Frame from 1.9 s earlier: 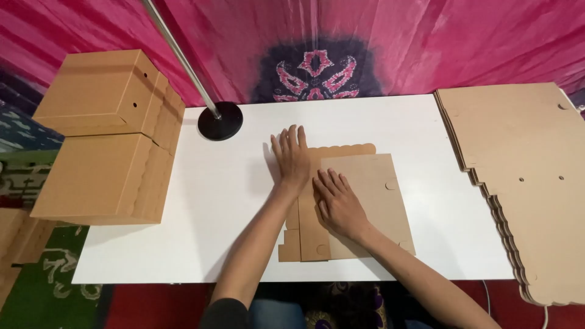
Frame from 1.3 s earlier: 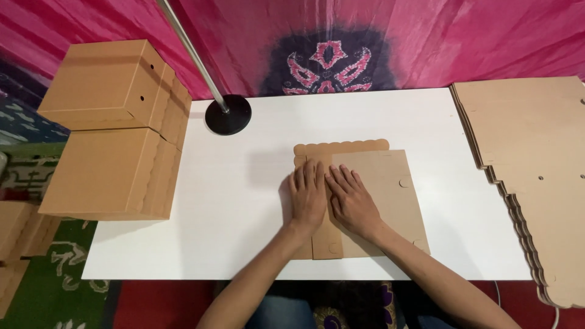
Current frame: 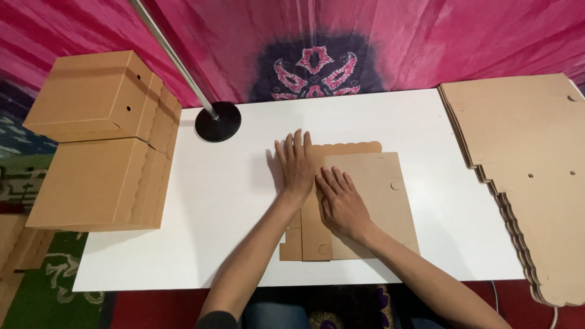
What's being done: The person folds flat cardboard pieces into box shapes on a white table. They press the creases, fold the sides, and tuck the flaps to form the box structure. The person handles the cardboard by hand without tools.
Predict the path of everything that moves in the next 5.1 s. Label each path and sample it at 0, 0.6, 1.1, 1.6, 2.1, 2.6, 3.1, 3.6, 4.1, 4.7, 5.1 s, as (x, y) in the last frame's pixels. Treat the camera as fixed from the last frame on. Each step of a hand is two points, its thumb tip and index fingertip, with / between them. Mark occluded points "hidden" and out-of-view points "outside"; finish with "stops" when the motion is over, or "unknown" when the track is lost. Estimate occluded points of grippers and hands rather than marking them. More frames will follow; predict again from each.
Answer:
left hand: (302, 154)/(306, 135) (305, 169)/(306, 145) (310, 206)/(318, 187) (296, 148)/(301, 129) (313, 220)/(323, 200) (297, 140)/(302, 123) (313, 216)/(324, 195) (297, 141)/(300, 123) (315, 218)/(325, 198) (301, 144)/(306, 127) (309, 224)/(319, 201)

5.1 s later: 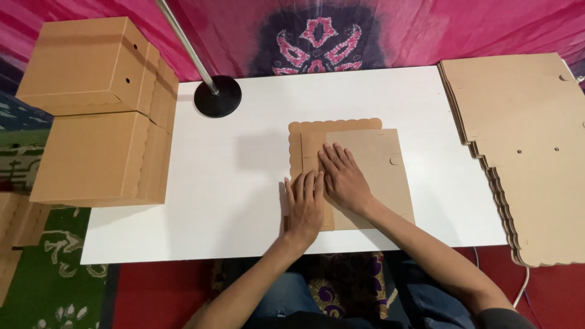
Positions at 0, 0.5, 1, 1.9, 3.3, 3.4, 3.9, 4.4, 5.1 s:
left hand: (312, 196)/(321, 174) (301, 118)/(307, 101) (315, 192)/(323, 170) (317, 195)/(325, 175) (310, 140)/(309, 142) (311, 151)/(307, 153) (308, 146)/(307, 147) (308, 154)/(311, 158) (309, 167)/(318, 145)
right hand: (326, 173)/(319, 153) (327, 171)/(319, 151) (326, 173)/(320, 153) (326, 172)/(321, 151) (323, 167)/(319, 147) (322, 167)/(316, 150) (320, 168)/(314, 150) (319, 160)/(314, 142) (322, 166)/(314, 147)

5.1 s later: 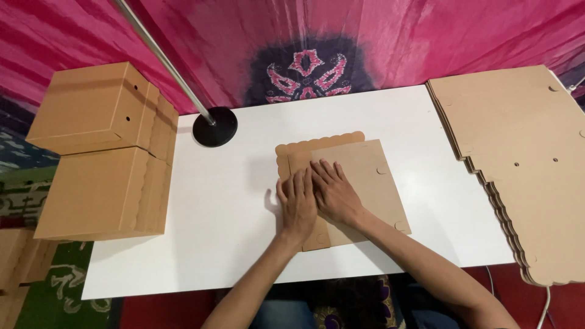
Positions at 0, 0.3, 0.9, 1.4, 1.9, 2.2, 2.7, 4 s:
left hand: (302, 191)/(310, 169) (299, 190)/(305, 168) (303, 174)/(306, 159) (290, 149)/(292, 131) (309, 220)/(317, 196) (290, 168)/(293, 143) (310, 224)/(318, 200) (296, 154)/(300, 137)
right hand: (316, 189)/(308, 170) (314, 188)/(308, 173) (312, 192)/(308, 177) (316, 198)/(308, 181) stops

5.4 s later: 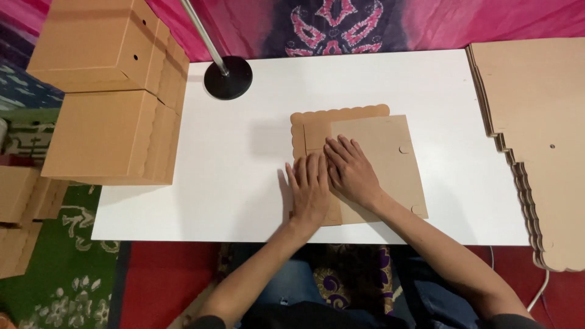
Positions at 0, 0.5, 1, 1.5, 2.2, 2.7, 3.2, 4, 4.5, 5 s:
brown cardboard box blank with scalloped edge: (355, 167) (355, 166) (356, 165) (363, 159) (354, 139) (373, 120) (395, 104) (346, 117) (338, 136) (341, 126)
left hand: (318, 178)/(322, 157) (308, 119)/(310, 99) (330, 201)/(330, 178) (317, 176)/(313, 138) (282, 151)/(300, 144) (304, 150)/(297, 104) (309, 123)/(309, 124) (311, 113)/(309, 110) (280, 123)/(250, 117) (338, 110)/(342, 110)
right hand: (331, 164)/(326, 146) (329, 163)/(323, 145) (333, 161)/(329, 138) (343, 151)/(337, 116) (382, 93)/(401, 83) (454, 56)/(476, 76) (487, 21)/(498, 48) (377, 27)/(408, 38) (339, 118)/(368, 105) (311, 94)/(345, 86)

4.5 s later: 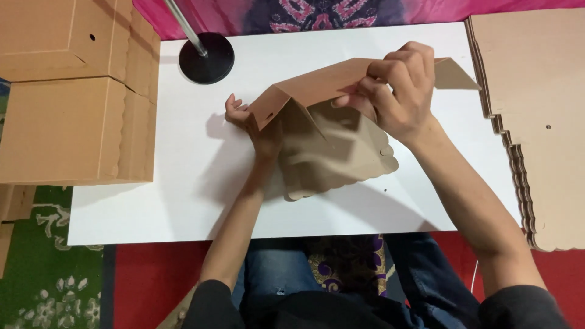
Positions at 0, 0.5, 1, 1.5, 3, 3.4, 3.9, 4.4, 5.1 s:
brown cardboard box blank with scalloped edge: (334, 119) (340, 110) (327, 117) (321, 130) (335, 122) (338, 113) (339, 138) (337, 156) (335, 161)
left hand: (268, 105)/(235, 99) (334, 90)/(337, 90) (294, 116)/(295, 105) (272, 129)/(261, 104) (312, 88)/(293, 91) (296, 89)/(300, 97) (307, 112)/(318, 106) (311, 119)/(324, 111) (402, 120)/(378, 61)
right hand: (338, 102)/(369, 86) (308, 77)/(347, 66) (310, 148)/(321, 145) (318, 191)/(327, 185) (340, 105)/(349, 69) (443, 81)/(448, 65) (372, 113)/(370, 99) (385, 133)/(378, 123) (377, 108)/(363, 104)

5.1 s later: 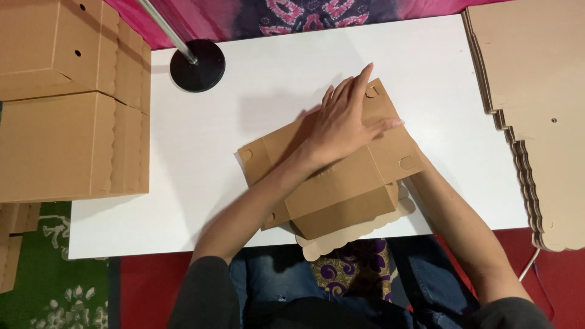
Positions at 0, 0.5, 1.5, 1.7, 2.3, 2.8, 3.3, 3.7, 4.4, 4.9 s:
brown cardboard box blank with scalloped edge: (331, 172) (331, 176) (322, 165) (303, 176) (307, 179) (303, 182) (310, 182) stops
left hand: (396, 130)/(369, 70) (372, 110)/(368, 77) (313, 121)/(295, 102) (318, 119)/(309, 102) (318, 121)/(313, 103) (319, 119)/(309, 99) (325, 120)/(317, 101) (323, 120)/(315, 100) (330, 121)/(320, 100) (334, 125)/(326, 102)
right hand: (372, 116)/(358, 112) (372, 92)/(352, 94) (347, 139)/(355, 116) (347, 164)/(351, 143) (312, 66)/(320, 47) (358, 168)/(355, 142) (318, 70)/(325, 50) (349, 139)/(349, 114) (325, 66)/(334, 45) (359, 169)/(363, 142)

